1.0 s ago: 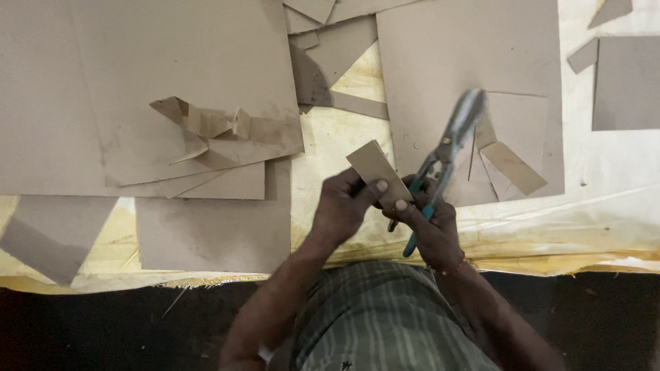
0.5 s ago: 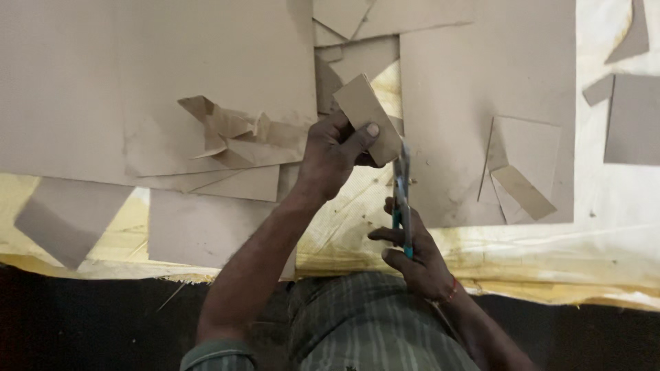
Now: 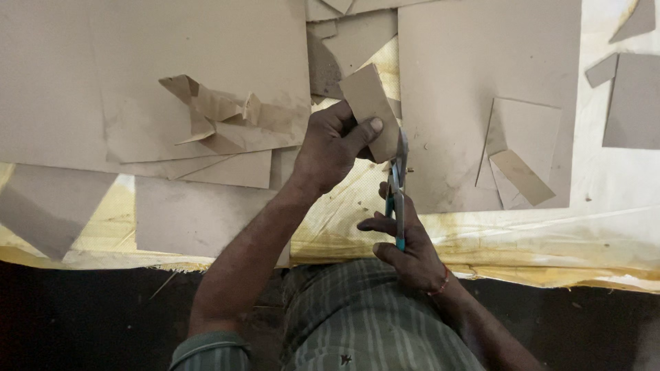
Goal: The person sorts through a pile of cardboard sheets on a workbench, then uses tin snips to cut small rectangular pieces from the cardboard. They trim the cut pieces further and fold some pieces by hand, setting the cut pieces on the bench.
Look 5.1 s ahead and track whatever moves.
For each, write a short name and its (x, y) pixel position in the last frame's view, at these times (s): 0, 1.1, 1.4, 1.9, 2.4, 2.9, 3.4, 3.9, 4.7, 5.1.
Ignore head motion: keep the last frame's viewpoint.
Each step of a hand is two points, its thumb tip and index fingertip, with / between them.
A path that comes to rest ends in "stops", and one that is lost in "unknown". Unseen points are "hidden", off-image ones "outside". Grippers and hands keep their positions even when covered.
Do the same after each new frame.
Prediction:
tin snips with teal handles: (398, 185) (387, 191) (385, 188) (431, 169) (419, 171) (397, 186) (399, 188) (400, 191) (400, 173) (458, 142)
small rectangular cardboard piece: (371, 112) (364, 129) (363, 146) (363, 173) (379, 187) (367, 106) (369, 114) (372, 122) (369, 148) (393, 209)
left hand: (376, 121)/(381, 116) (371, 140)/(373, 136) (374, 161)/(376, 157) (370, 182)/(370, 166) (383, 194)/(385, 179) (376, 117)/(379, 113) (378, 126)/(382, 123) (382, 136)/(385, 131) (379, 160)/(382, 157) (389, 221)/(388, 216)
right hand: (380, 250)/(377, 193) (374, 228)/(368, 222) (374, 228)/(366, 220) (389, 212)/(380, 199) (400, 209)/(380, 204) (383, 250)/(381, 192) (380, 250)/(379, 192) (384, 234)/(373, 228) (376, 222)/(372, 213) (411, 195)/(406, 182)

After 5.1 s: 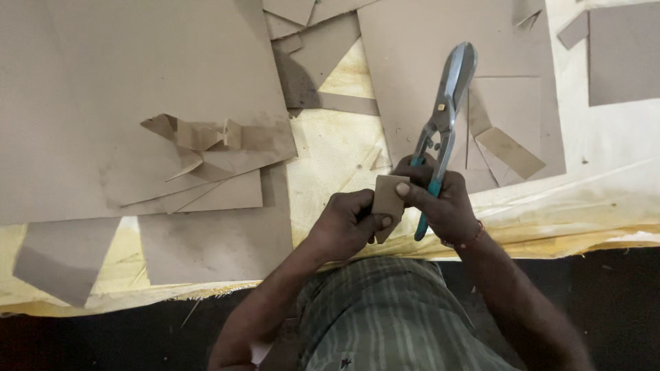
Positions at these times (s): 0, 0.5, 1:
tin snips with teal handles: (440, 129) (447, 135) (470, 139)
small rectangular cardboard piece: (389, 205) (393, 217) (392, 218)
left hand: (386, 218)/(385, 213) (376, 250)/(397, 234) (384, 246)/(396, 228)

